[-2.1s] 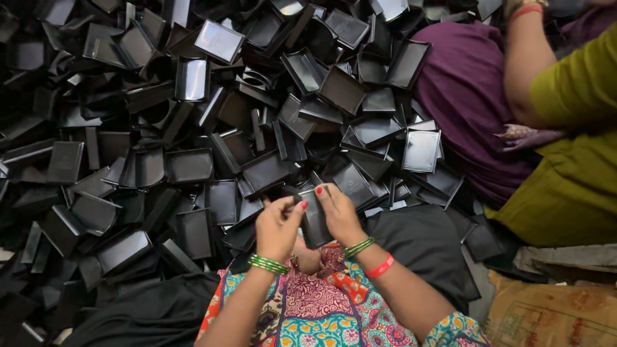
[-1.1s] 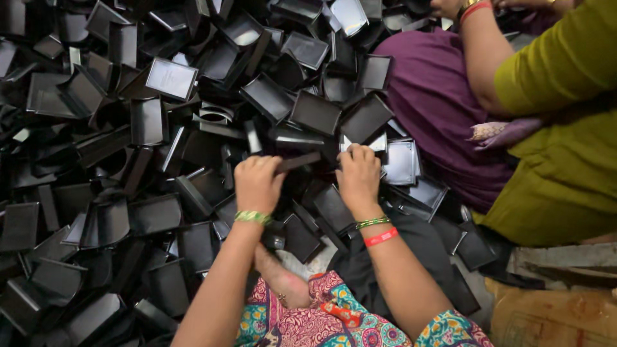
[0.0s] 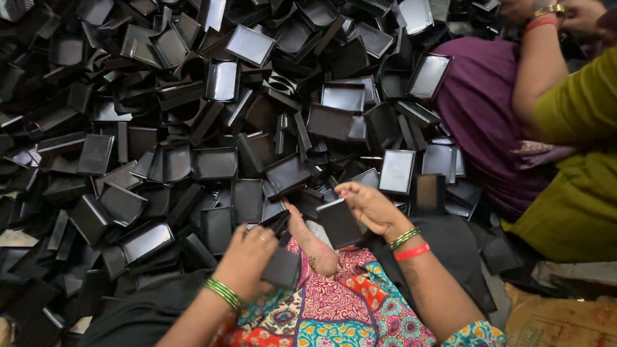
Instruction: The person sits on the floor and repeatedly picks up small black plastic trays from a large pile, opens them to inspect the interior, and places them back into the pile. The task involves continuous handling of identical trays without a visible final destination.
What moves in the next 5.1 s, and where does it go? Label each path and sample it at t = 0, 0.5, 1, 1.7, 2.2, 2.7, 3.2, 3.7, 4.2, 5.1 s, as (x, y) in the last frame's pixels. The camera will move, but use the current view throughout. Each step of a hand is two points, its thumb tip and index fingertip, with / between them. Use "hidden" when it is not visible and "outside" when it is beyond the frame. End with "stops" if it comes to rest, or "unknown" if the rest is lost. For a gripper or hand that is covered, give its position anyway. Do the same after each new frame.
black plastic tray: (281, 268) (333, 204) (353, 209) (368, 208) (386, 219) hidden hidden hidden hidden hidden
black plastic tray: (339, 223) (346, 209) (359, 217) (367, 208) (385, 222) hidden hidden hidden hidden hidden
black plastic tray: hidden hidden hidden hidden hidden hidden hidden (326, 115) (369, 163) (383, 172)
black plastic tray: hidden hidden hidden hidden hidden hidden hidden hidden (403, 162) (393, 175)
left hand: (267, 287)/(278, 240) (335, 210)/(337, 208) (355, 220)/(352, 208) (382, 223)/(374, 208) (397, 242)/(384, 234) (339, 125)/(331, 121) (353, 87)/(342, 83) (300, 107)/(302, 107) (373, 157)/(350, 142) (370, 148)/(372, 146)
right hand: (346, 194)/(339, 189) (353, 193)/(348, 181) (371, 208)/(366, 185) (398, 194)/(383, 175) (397, 182)/(385, 194) (465, 121)/(448, 124) (377, 135)/(386, 119) (395, 145)/(395, 135) (400, 164)/(413, 128) (391, 165)/(390, 140)

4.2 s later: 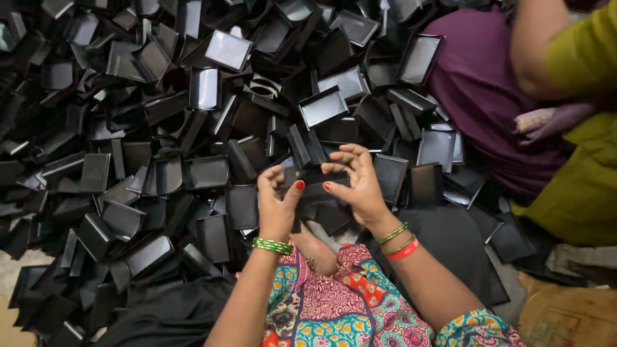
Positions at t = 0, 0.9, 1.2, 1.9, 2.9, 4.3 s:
black plastic tray: (301, 188) (315, 197) (315, 197) (507, 188) hidden hidden
black plastic tray: (328, 188) (325, 199) (325, 198) (514, 192) hidden hidden
left hand: (302, 183)/(282, 167) (298, 174)/(309, 167) (297, 175)/(307, 168) (273, 174)/(271, 173) (176, 157)/(158, 158) (227, 224)/(182, 206)
right hand: (323, 192)/(337, 151) (318, 191)/(318, 163) (317, 194)/(314, 168) (445, 154)/(433, 172) (358, 197)/(371, 170) (349, 182)/(358, 148)

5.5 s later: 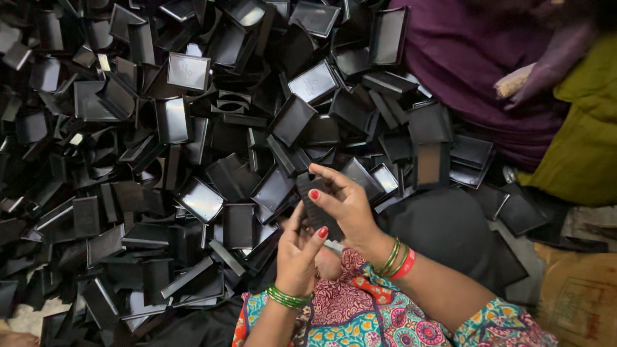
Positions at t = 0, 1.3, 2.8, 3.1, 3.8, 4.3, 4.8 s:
black plastic tray: hidden hidden hidden (280, 166) (344, 319) (292, 224) (303, 211)
black plastic tray: hidden hidden (349, 171) (350, 178) (349, 199) (325, 213) (316, 220)
left hand: (324, 232)/(309, 199) (332, 240)/(313, 205) (326, 156)/(326, 148) (254, 171)/(256, 155) (368, 338)/(335, 282) (298, 224)/(282, 198) (309, 221)/(292, 191)
right hand: (316, 193)/(312, 169) (314, 196)/(308, 171) (342, 191)/(356, 160) (343, 192)/(349, 165) (359, 161)/(323, 174) (328, 188)/(307, 181) (312, 201)/(299, 178)

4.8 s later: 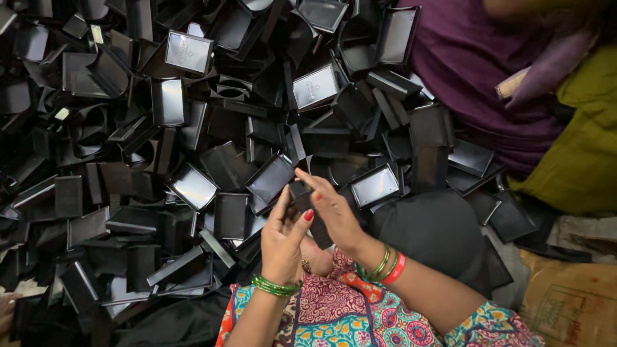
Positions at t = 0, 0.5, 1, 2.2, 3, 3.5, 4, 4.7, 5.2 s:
black plastic tray: (304, 204) (308, 220) hidden hidden hidden hidden hidden hidden hidden
black plastic tray: hidden hidden hidden hidden (189, 229) (240, 221) (246, 228) (273, 232) hidden
black plastic tray: hidden hidden hidden hidden (304, 167) (266, 222) (266, 221) (280, 234) hidden
black plastic tray: hidden hidden hidden (190, 219) (183, 236) (177, 249) (177, 249) (177, 249) (190, 239)
left hand: (310, 215)/(293, 184) (310, 221)/(306, 219) (285, 123)/(281, 111) (182, 224)/(168, 232) (201, 237)/(165, 216) (236, 221)/(243, 212) (232, 224)/(243, 209) (261, 245)/(261, 234) (205, 250)/(174, 221)
right hand: (315, 195)/(302, 171) (310, 191)/(314, 192) (405, 160)/(370, 164) (317, 166)/(321, 135) (305, 174)/(311, 156) (268, 224)/(259, 194) (263, 233)/(256, 196) (278, 211)/(278, 208) (394, 227)/(370, 186)

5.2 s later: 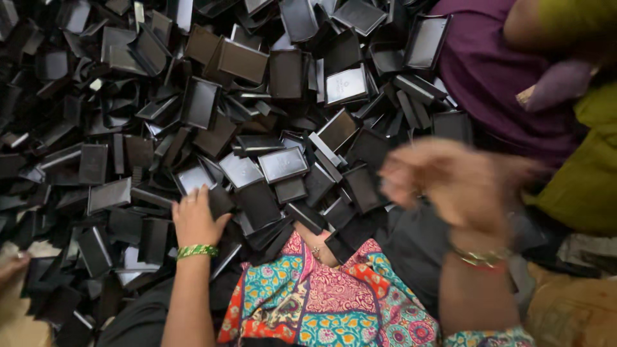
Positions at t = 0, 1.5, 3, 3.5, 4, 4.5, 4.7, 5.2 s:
black plastic tray: (218, 201) (272, 199) hidden hidden hidden hidden hidden hidden
black plastic tray: (362, 188) (295, 202) hidden hidden hidden hidden hidden hidden
black plastic tray: (282, 164) (282, 164) (282, 162) (287, 168) (287, 188) (293, 180) (289, 182) (283, 214)
black plastic tray: hidden hidden hidden (312, 193) (295, 182) (299, 181) (294, 182) (289, 209)
left hand: (229, 216)/(204, 183) (270, 195)/(276, 182) (306, 188)/(291, 160) (287, 186)/(278, 152) (286, 186)/(281, 163) (286, 179)/(286, 160) (271, 176)/(282, 164) (257, 185)/(259, 192)
right hand: (435, 184)/(411, 151) (297, 200)/(294, 172) (374, 168)/(360, 156) (321, 198)/(311, 175) (298, 189)/(296, 160) (298, 199)/(302, 163) (301, 190)/(295, 165) (296, 214)/(292, 192)

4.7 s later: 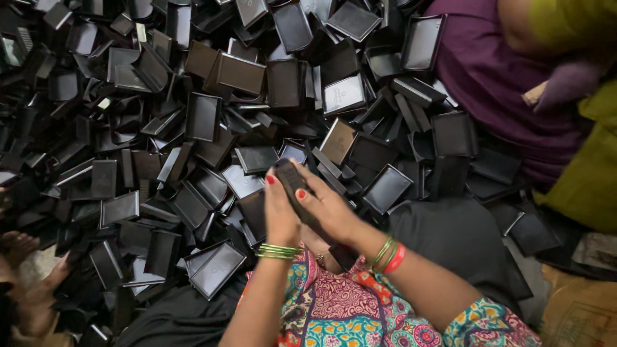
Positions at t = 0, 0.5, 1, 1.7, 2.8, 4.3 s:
black plastic tray: (286, 185) (284, 213) hidden hidden hidden hidden
black plastic tray: (296, 185) (291, 211) hidden hidden hidden hidden
black plastic tray: hidden hidden (297, 147) (306, 176) (291, 177) hidden
black plastic tray: (338, 142) (338, 142) (338, 142) (326, 149) (312, 180) hidden
left hand: (272, 179)/(284, 168) (260, 189)/(262, 196) (316, 150)/(304, 156) (286, 152)/(284, 161) (276, 166)/(279, 148) (306, 165)/(291, 156)
right hand: (302, 192)/(296, 168) (298, 216)/(294, 194) (335, 161)/(340, 144) (346, 143)/(338, 134) (303, 194)/(305, 157) (336, 174)/(341, 164)

